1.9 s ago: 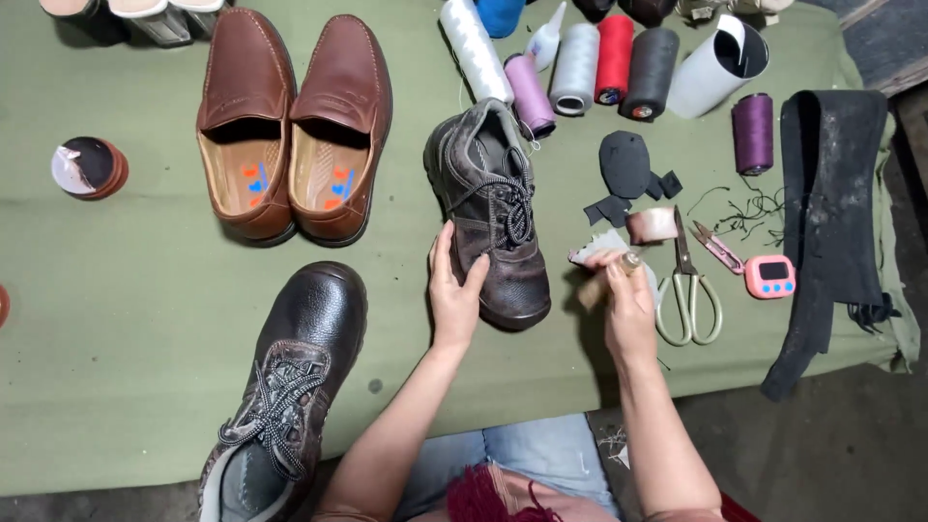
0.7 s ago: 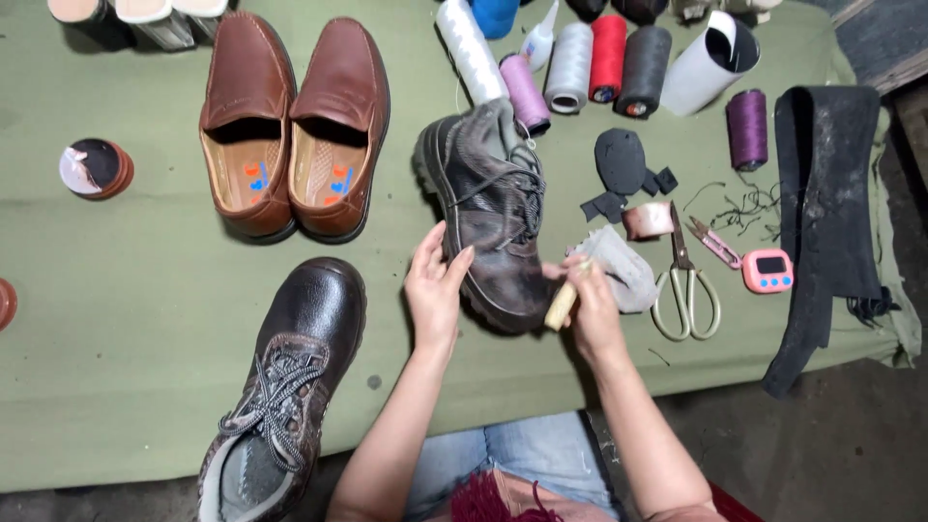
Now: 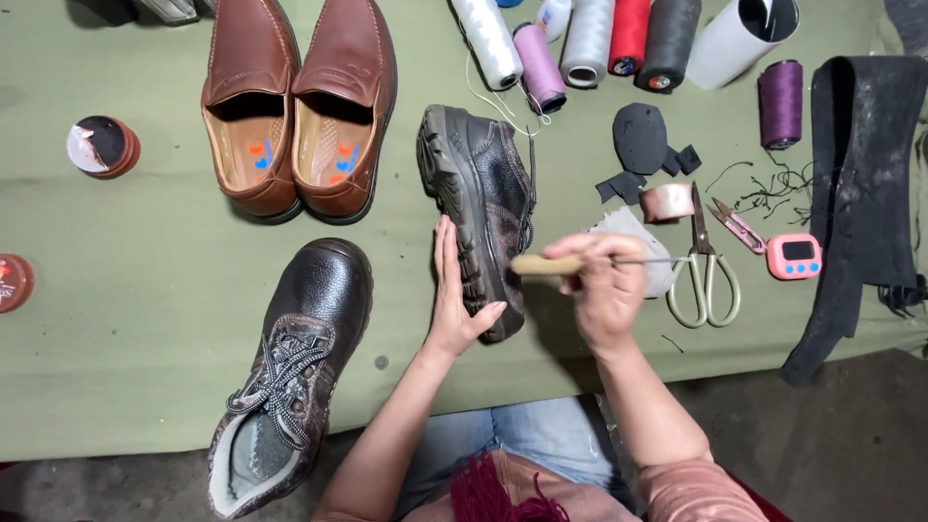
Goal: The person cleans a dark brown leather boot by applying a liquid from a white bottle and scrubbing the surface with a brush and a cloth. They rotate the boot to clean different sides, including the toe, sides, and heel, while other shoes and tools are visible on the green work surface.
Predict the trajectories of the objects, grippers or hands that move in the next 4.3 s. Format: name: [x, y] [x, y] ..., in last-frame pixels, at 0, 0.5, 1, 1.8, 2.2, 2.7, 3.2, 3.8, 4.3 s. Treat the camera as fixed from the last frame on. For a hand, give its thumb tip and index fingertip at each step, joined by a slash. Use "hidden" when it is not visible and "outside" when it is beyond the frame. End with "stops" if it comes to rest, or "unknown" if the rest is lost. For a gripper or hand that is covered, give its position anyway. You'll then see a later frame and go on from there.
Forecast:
worn dark brown lace-up boot: [477, 220] [480, 223] [480, 223] [492, 225] [485, 227] [486, 229] [476, 213] [523, 239] [534, 232]
wooden-handled awl: [568, 264] [576, 243] [688, 225] [689, 214] stops
white polish-stained sponge: [667, 202] [667, 202] [667, 208] [534, 260] [514, 208] [539, 187] [531, 181] [661, 224] [616, 250]
left hand: [509, 308]/[450, 224] [504, 308]/[451, 224] [495, 303]/[446, 222] [481, 305]/[451, 222] [484, 306]/[453, 224] [480, 304]/[449, 224] [471, 310]/[380, 208] [491, 272]/[483, 280] [582, 286]/[554, 239]
right hand: [588, 253]/[583, 260] [592, 211]/[596, 206] [691, 206]/[713, 193] [531, 274]/[538, 231] [502, 237]/[509, 200] [538, 185]/[530, 176] [527, 204]/[496, 163] [660, 233]/[670, 198] [622, 248]/[624, 233]

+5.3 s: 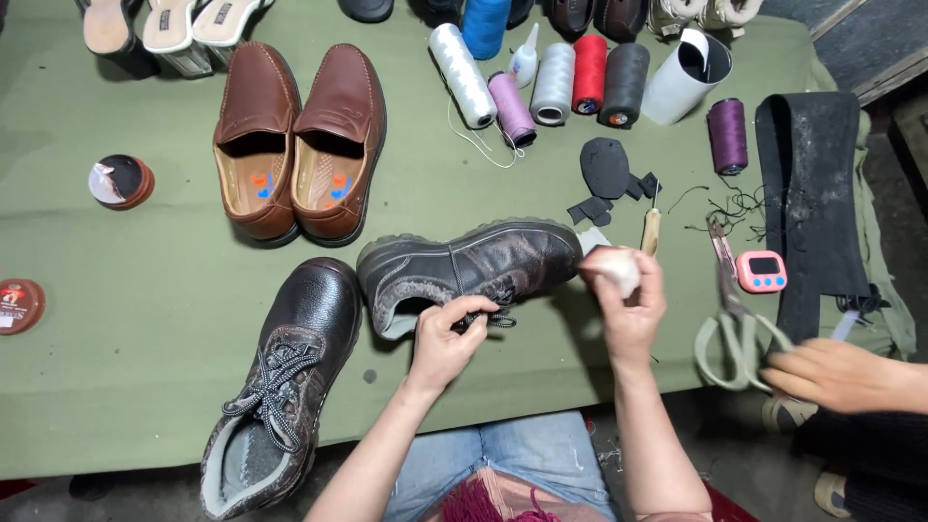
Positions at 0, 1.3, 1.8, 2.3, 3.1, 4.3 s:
worn dark brown lace-up boot: [467, 271] [447, 297] [448, 297] [470, 288] stops
white polish-stained sponge: [610, 271] [530, 281] [551, 263] [507, 276] [440, 240] [471, 291]
left hand: [488, 320]/[499, 309] [454, 326]/[406, 285] [438, 338]/[424, 321] [461, 310]/[439, 271] [449, 311]/[439, 284] [409, 295]/[419, 275]
right hand: [595, 280]/[626, 257] [510, 299]/[531, 271] [547, 276]/[564, 251] [503, 293]/[505, 256] [438, 276]/[436, 238] [464, 301]/[471, 259]

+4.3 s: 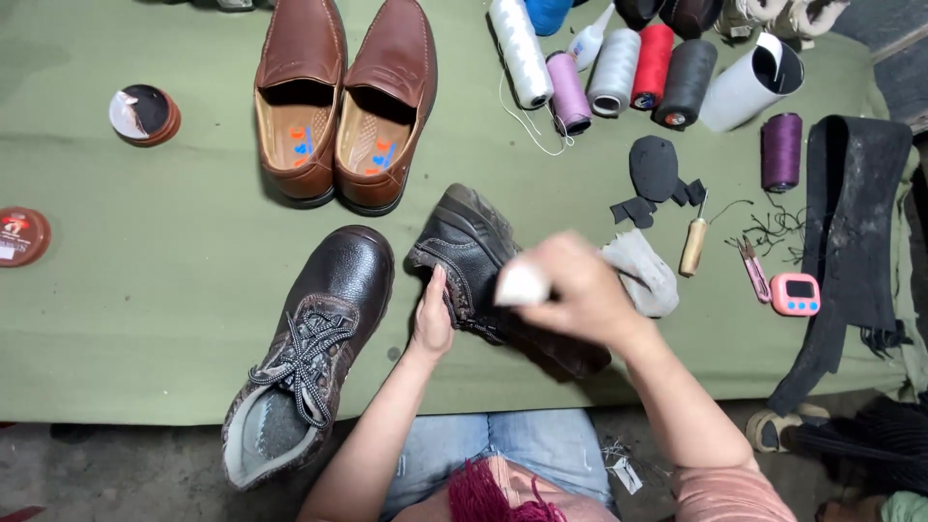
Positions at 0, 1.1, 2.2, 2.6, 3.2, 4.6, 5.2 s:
worn dark brown lace-up boot: [496, 283] [507, 283] [568, 270] [564, 268] [552, 278] [563, 292] [546, 264]
white polish-stained sponge: [522, 283] [692, 318] [663, 266] [650, 237] [644, 229] [649, 223] [637, 188]
left hand: [436, 276]/[447, 256] [487, 300]/[483, 277] [572, 313]/[558, 282] [585, 314]/[566, 282] [577, 343]/[558, 313] [590, 347]/[577, 325] [549, 295]/[538, 275]
right hand: [514, 292]/[527, 249] [666, 323]/[693, 306] [644, 265]/[678, 239] [636, 253]/[666, 221] [627, 251]/[656, 223] [644, 234]/[662, 199] [611, 214]/[657, 182]

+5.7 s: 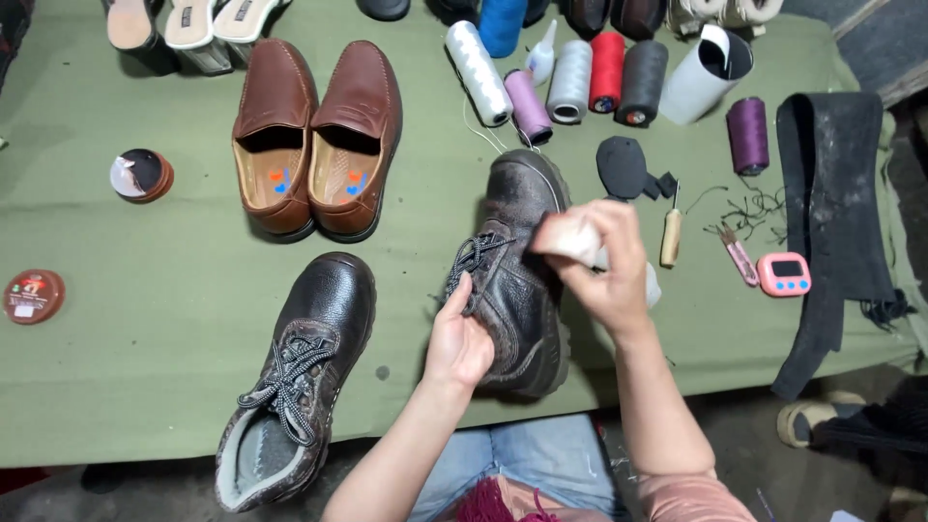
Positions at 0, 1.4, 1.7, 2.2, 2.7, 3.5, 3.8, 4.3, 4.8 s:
worn dark brown lace-up boot: [510, 273] [486, 268] [498, 264] [508, 238] [485, 238] [526, 218] [566, 186] [503, 158] [434, 166]
white polish-stained sponge: [567, 239] [553, 298] [598, 236] [577, 265] [578, 306] [588, 328] [685, 239] [547, 190] [518, 197]
left hand: [468, 263]/[501, 264] [492, 368]/[475, 351] [501, 336]/[493, 323] [493, 289]/[503, 297] [446, 277]/[460, 293] [514, 238]/[526, 242] [548, 201]/[549, 175] [464, 189]/[467, 164] [388, 201]/[401, 180]
right hand: [547, 249]/[579, 218] [538, 306]/[551, 274] [570, 248]/[600, 210] [566, 297]/[580, 260] [566, 316]/[584, 301] [578, 344]/[599, 318] [642, 241]/[705, 223] [542, 191]/[575, 182] [512, 200]/[523, 197]

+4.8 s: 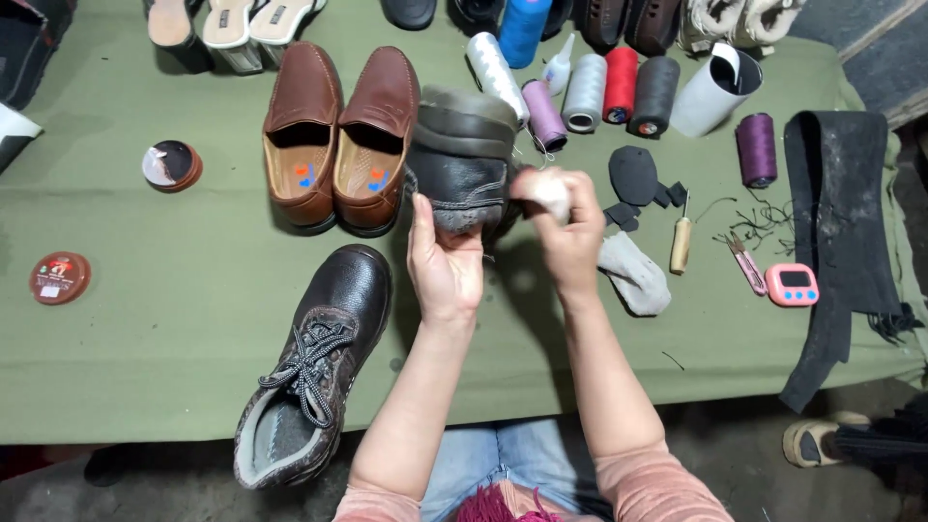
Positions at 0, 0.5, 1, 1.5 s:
worn dark brown lace-up boot: [461, 160] [431, 184] [460, 208] [451, 226]
white polish-stained sponge: [539, 193] [513, 202] [578, 179] [566, 199]
left hand: [416, 191]/[429, 172] [388, 217]/[400, 196] [400, 238]/[411, 225] [376, 256]/[403, 245]
right hand: [533, 196]/[544, 193] [505, 212]/[527, 181] [542, 181]/[562, 166] [551, 207]/[561, 202]

